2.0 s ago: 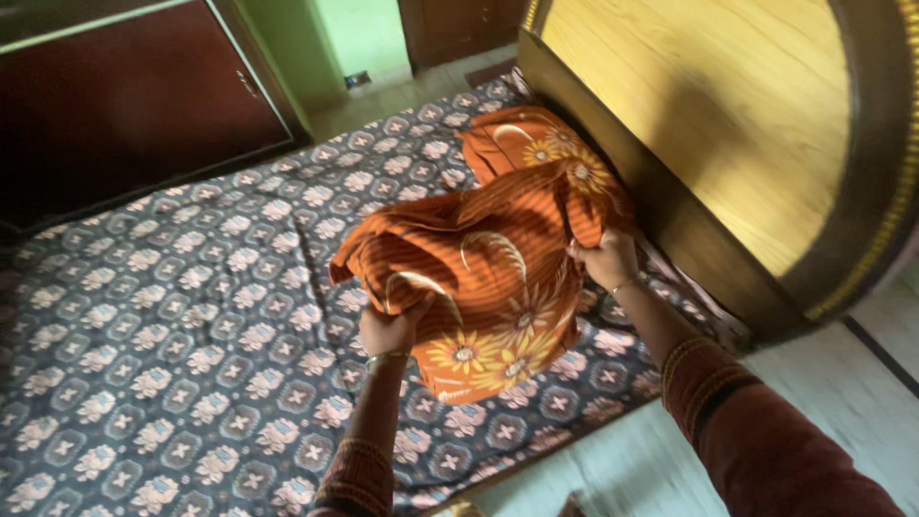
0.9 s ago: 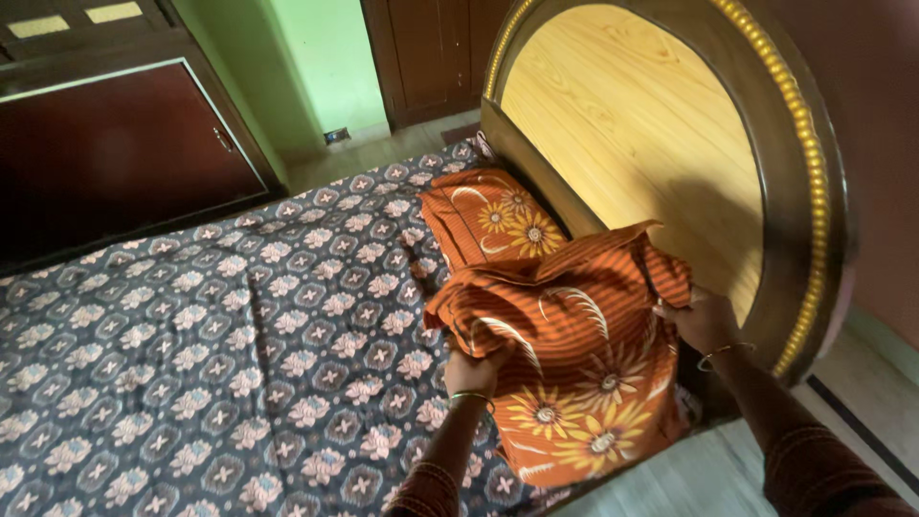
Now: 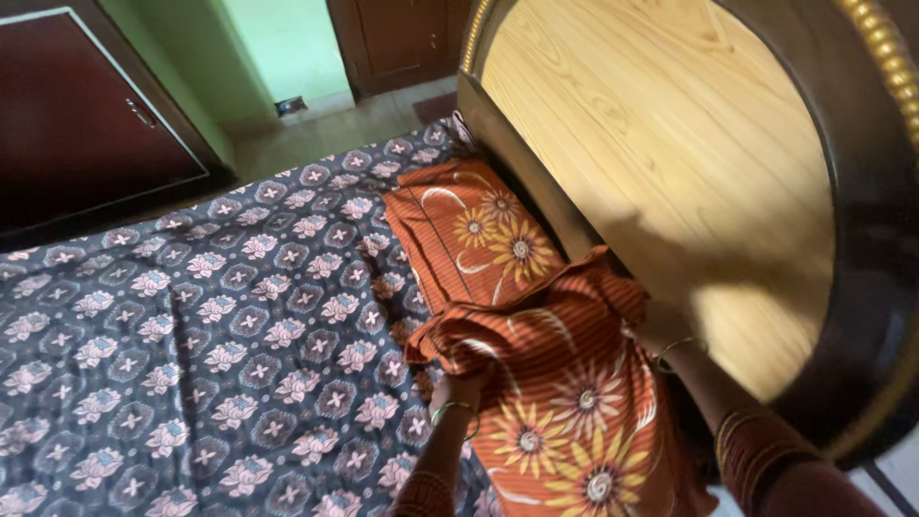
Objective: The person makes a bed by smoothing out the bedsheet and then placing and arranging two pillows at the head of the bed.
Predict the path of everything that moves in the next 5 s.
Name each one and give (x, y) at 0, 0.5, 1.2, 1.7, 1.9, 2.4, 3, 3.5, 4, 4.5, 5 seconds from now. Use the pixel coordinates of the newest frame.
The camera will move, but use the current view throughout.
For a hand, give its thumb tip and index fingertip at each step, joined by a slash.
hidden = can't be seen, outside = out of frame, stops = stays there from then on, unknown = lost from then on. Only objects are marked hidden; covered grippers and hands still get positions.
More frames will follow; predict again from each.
orange floral pillow: (553, 402) (561, 395) (560, 427) (560, 427) (559, 422) (557, 417) (554, 402) (561, 405) (560, 403) (548, 392) (543, 382)
left hand: (497, 368)/(467, 383) (480, 373)/(464, 376) (471, 377)/(448, 388) (467, 380)/(445, 382) (456, 382)/(447, 384) (462, 412)/(449, 418) (514, 405)/(493, 367) (521, 415)/(501, 374) (518, 414)/(499, 368) (476, 378)/(465, 374) (448, 360)/(437, 357)
right hand: (624, 329)/(635, 330) (608, 319)/(619, 313) (615, 322)/(614, 320) (614, 325)/(620, 316) (606, 319)/(632, 314) (556, 346)/(563, 324) (555, 359)/(562, 324) (562, 363)/(569, 327) (559, 360)/(565, 323) (575, 321)/(588, 322) (575, 299)/(588, 292)

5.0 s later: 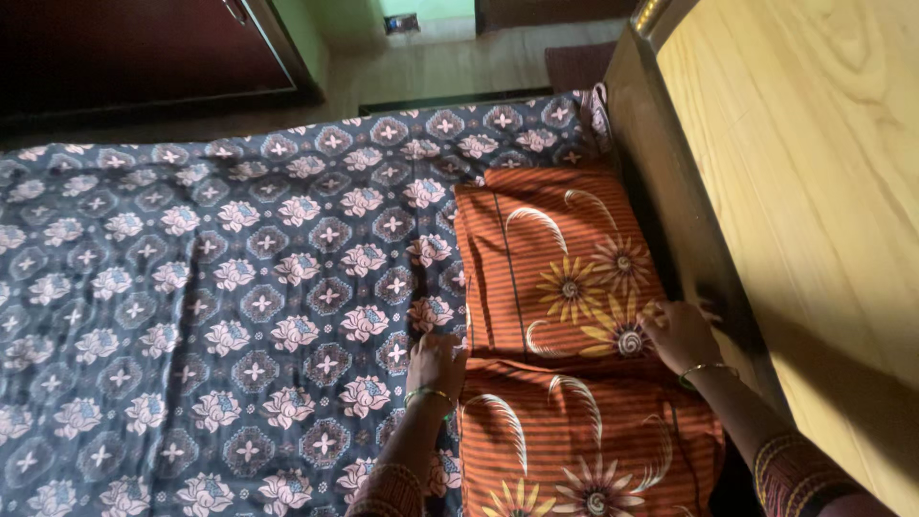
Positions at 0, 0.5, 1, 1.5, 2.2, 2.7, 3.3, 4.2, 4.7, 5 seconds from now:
orange floral pillow: (586, 452) (586, 452) (586, 452) (586, 452) (586, 452) (586, 452) (586, 452) (557, 485) (564, 456) (563, 475)
orange floral pillow: (567, 270) (560, 262) (561, 264) (558, 276) (569, 242) (575, 245) (570, 242) (548, 221) stops
left hand: (467, 353)/(456, 344) (482, 331)/(445, 319) (527, 325)/(476, 313) (516, 339)/(502, 339) (497, 289)/(477, 246) (502, 327)/(487, 323) (493, 338)/(478, 332) (469, 383)/(441, 391) (483, 314)/(457, 326) (459, 354)/(433, 355)
right hand: (638, 316)/(657, 308) (640, 309)/(649, 304) (638, 326)/(643, 312) (631, 341)/(639, 328) (649, 284)/(669, 265) (648, 355)/(660, 355) (674, 345)/(682, 339) (619, 382)/(655, 404) (644, 316)/(659, 326) (648, 331)/(662, 316)

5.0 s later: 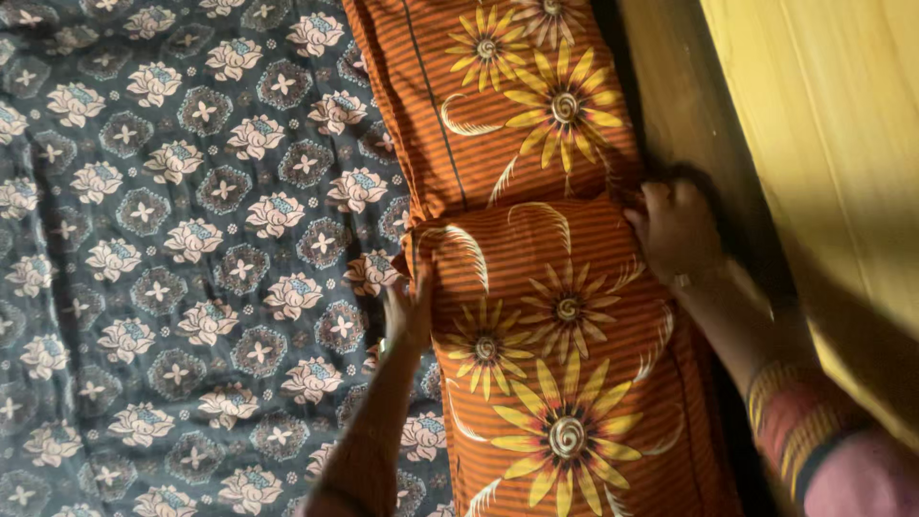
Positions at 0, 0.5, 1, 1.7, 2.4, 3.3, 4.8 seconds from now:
orange floral pillow: (563, 395) (568, 439) (585, 502) (601, 479) (570, 430) (565, 404) (569, 398)
left hand: (428, 275)/(401, 281) (462, 415)/(460, 400) (513, 492)/(465, 461) (534, 495)/(473, 467) (516, 456)/(452, 432) (522, 488)/(481, 477) outside
right hand: (631, 212)/(644, 193) (635, 376)/(672, 333) (600, 503)/(664, 406) (609, 466)/(663, 383) (586, 415)/(645, 354) (721, 480)/(703, 438) outside/(684, 516)

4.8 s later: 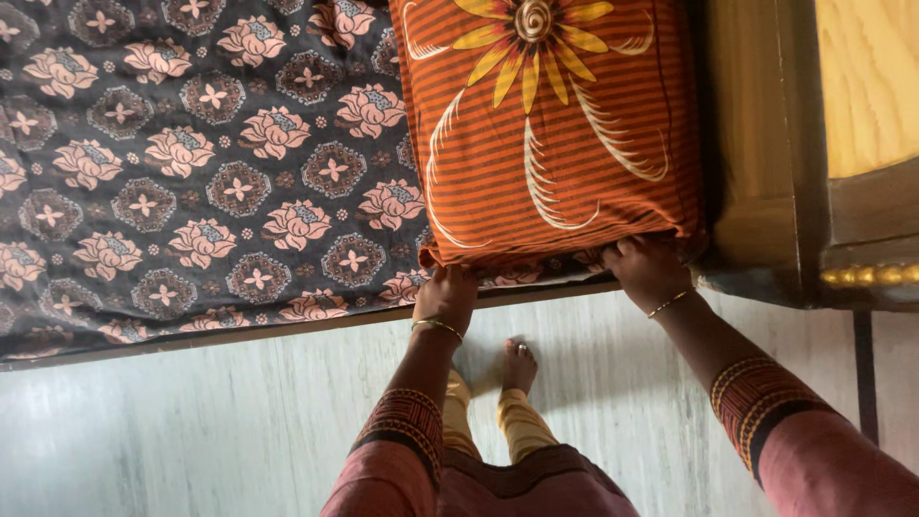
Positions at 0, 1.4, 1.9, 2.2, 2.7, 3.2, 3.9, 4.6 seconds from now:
orange floral pillow: (546, 93) (531, 100) (505, 128) stops
dark lotus-print bedsheet: (201, 144) (201, 144) (201, 144) (163, 195) (147, 238) (151, 242) (157, 243) (181, 226)
left hand: (468, 285)/(465, 284) (481, 291)/(480, 290) (420, 278)/(424, 277) (353, 300)/(356, 292) (311, 304)/(312, 299) (306, 315)/(309, 315) (310, 314)/(320, 303) (338, 315)/(348, 306)
right hand: (616, 259)/(617, 259) (658, 257)/(662, 259) (577, 269)/(578, 266) (452, 291)/(450, 272) (450, 293)/(435, 290) (454, 290)/(443, 286) (395, 270)/(389, 250) (449, 255)/(437, 244)

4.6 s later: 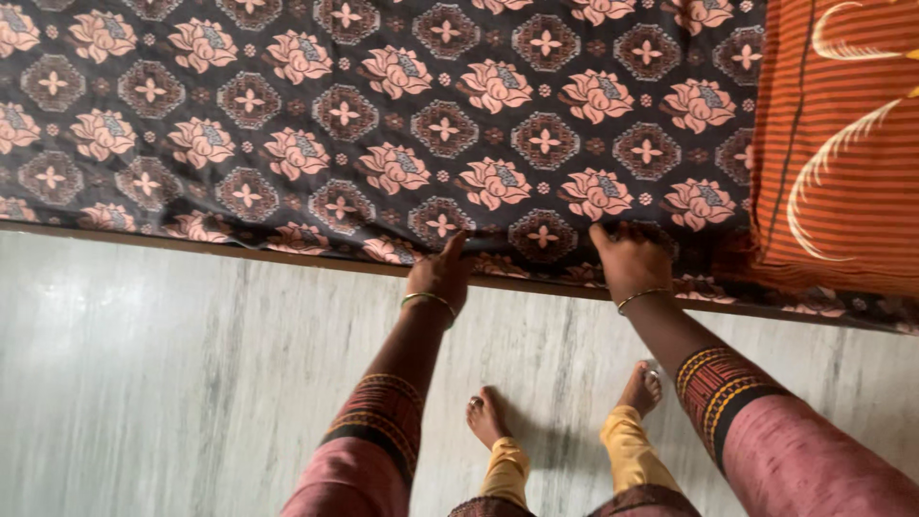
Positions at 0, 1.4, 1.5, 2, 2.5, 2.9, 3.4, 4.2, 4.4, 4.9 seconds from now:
dark lotus-print bedsheet: (388, 126) (386, 112) (391, 113) (392, 125) (375, 127) (366, 131) (357, 133) stops
left hand: (465, 269)/(472, 263) (399, 264)/(406, 260) (387, 260)/(395, 254) (384, 256)/(387, 259) (416, 264)/(420, 267) (401, 262)/(418, 260) (318, 247)/(320, 244) (292, 264)/(300, 263) (281, 260)/(309, 248) (294, 248)/(308, 249)
right hand: (608, 243)/(595, 228) (559, 275)/(564, 265) (556, 265)/(563, 261) (559, 280)/(565, 280) (537, 283)/(539, 271) (490, 283)/(499, 263) (502, 275)/(498, 268) (517, 286)/(508, 282) (514, 284)/(508, 277) (445, 280)/(444, 271)

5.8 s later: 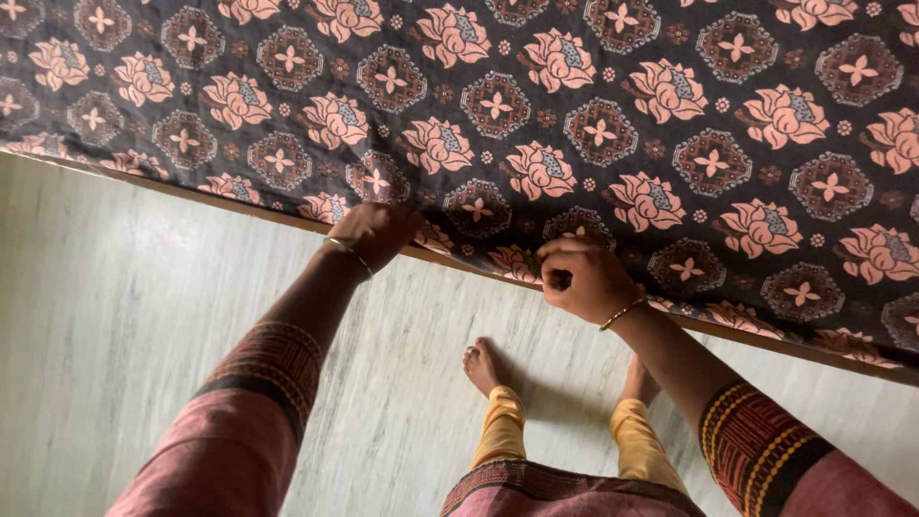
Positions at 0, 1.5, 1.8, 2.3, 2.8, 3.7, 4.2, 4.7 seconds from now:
dark lotus-print bedsheet: (459, 129) (461, 129) (464, 128) (474, 130) (481, 131) (468, 134) (469, 131) (472, 126)
left hand: (411, 222)/(418, 217) (452, 248)/(452, 228) (454, 247)/(456, 243) (459, 257)/(462, 231) (459, 241)/(464, 235) (434, 255)/(445, 228) (453, 220)/(453, 217) (456, 248)/(461, 248)
right hand: (544, 284)/(549, 277) (536, 270)/(547, 259) (539, 266)/(546, 259) (532, 266)/(531, 255) (528, 271)/(531, 255) (544, 272)/(554, 268) (557, 264)/(562, 261) (566, 284)/(553, 280)

